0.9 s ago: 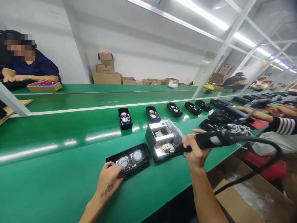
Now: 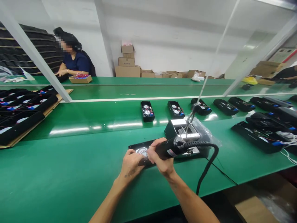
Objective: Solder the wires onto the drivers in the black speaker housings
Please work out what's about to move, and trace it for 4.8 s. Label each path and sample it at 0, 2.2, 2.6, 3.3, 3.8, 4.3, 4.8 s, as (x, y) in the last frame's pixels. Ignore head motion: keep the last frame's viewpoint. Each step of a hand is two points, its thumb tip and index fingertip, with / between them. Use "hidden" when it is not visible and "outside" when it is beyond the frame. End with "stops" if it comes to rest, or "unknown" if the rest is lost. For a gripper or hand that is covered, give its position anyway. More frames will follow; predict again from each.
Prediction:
black corded electric screwdriver: (168, 149) (198, 144) stops
black speaker housing with two drivers: (146, 153) (123, 112) stops
black speaker housing with two drivers: hidden hidden (109, 162) (143, 160) (143, 159) (143, 160) (139, 153)

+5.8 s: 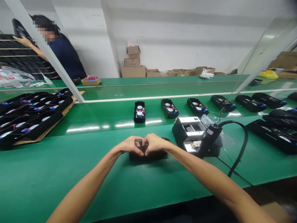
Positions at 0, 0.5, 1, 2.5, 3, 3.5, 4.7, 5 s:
black corded electric screwdriver: (208, 140) (208, 140) (208, 140) (208, 140) (210, 141) (259, 145) (167, 148) (167, 149)
black speaker housing with two drivers: (148, 151) (149, 151) (149, 150) (153, 159) (152, 160) (153, 158) stops
left hand: (143, 156)/(146, 145) (143, 157)/(145, 146) (143, 156)/(144, 146) (140, 169)/(150, 158) (143, 167)/(149, 164) (146, 167)/(149, 166) (149, 167)/(151, 167) (150, 167)/(150, 169)
right hand: (146, 157)/(144, 151) (147, 156)/(145, 153) (146, 156)/(144, 151) (154, 169)/(148, 170) (199, 141)/(203, 141) (224, 136)/(236, 135) (148, 153)/(154, 145) (147, 155)/(154, 148)

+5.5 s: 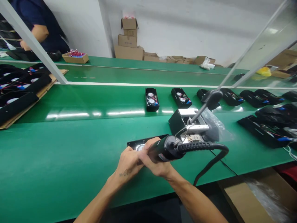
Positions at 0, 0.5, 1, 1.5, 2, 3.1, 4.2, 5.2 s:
black corded electric screwdriver: (162, 151) (168, 151) (221, 153) (282, 148) (241, 143) (216, 149) (210, 145) (237, 152)
left hand: (143, 157)/(141, 162) (142, 157)/(141, 159) (155, 159)/(154, 152) (158, 158)/(155, 158) (158, 158)/(156, 159) (158, 156)/(156, 158) (158, 157)/(157, 156) (160, 155)/(160, 153)
right hand: (139, 153)/(147, 152) (143, 159)/(149, 149) (204, 147)/(207, 143) (237, 135)/(248, 132) (210, 137)/(216, 133) (191, 145)/(194, 140) (187, 141)/(191, 137) (203, 146)/(209, 141)

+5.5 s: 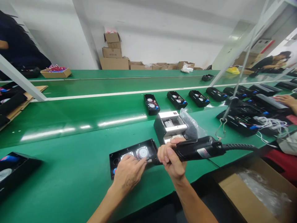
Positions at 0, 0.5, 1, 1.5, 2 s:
black corded electric screwdriver: (190, 151) (188, 152) (184, 149) (177, 149) (167, 159)
left hand: (144, 162)/(145, 160) (144, 163)/(145, 161) (143, 165)/(141, 166) (143, 164)/(141, 167) (146, 164)/(140, 169)
right hand: (168, 149)/(173, 143) (165, 151)/(169, 145) (164, 148)/(168, 143) (157, 148)/(162, 145) (143, 157)/(148, 156)

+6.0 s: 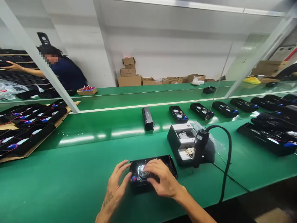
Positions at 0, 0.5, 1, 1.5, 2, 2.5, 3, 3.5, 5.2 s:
black corded electric screwdriver: (200, 147) (200, 147) (200, 147) (200, 147) (200, 147) (200, 147) (200, 147) (200, 147) (218, 155)
black speaker housing with two drivers: (152, 172) (150, 172) (153, 172) (153, 172) (149, 164) (149, 163) (149, 163) (150, 165) (155, 166)
left hand: (129, 172)/(131, 165) (138, 184)/(137, 172) (140, 177)/(145, 175) (143, 184)/(147, 176) (143, 170)/(144, 159) (144, 168)/(143, 159) (144, 168)/(143, 159) (143, 174)/(144, 164) (144, 177)/(151, 173)
right hand: (147, 178)/(142, 173) (153, 174)/(147, 172) (157, 178)/(151, 182) (153, 187)/(147, 181) (148, 169)/(145, 164) (146, 169)/(147, 163) (146, 169)/(147, 163) (147, 173)/(147, 168) (190, 153)/(196, 148)

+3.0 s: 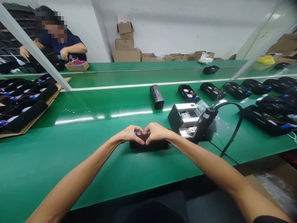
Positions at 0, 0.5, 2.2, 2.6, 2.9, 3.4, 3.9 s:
black corded electric screwdriver: (204, 124) (204, 124) (226, 133) (192, 135) (170, 136) (169, 136) (160, 143)
black speaker housing with two drivers: (149, 141) (150, 142) (155, 143) (153, 144) stops
left hand: (144, 144)/(143, 137) (144, 149)/(144, 141) (145, 152)/(151, 149) (145, 152)/(151, 152) (146, 152)/(152, 151) (146, 151)/(152, 152) (147, 149)/(149, 151)
right hand: (147, 145)/(148, 140) (147, 149)/(147, 145) (196, 131)/(203, 125) unknown

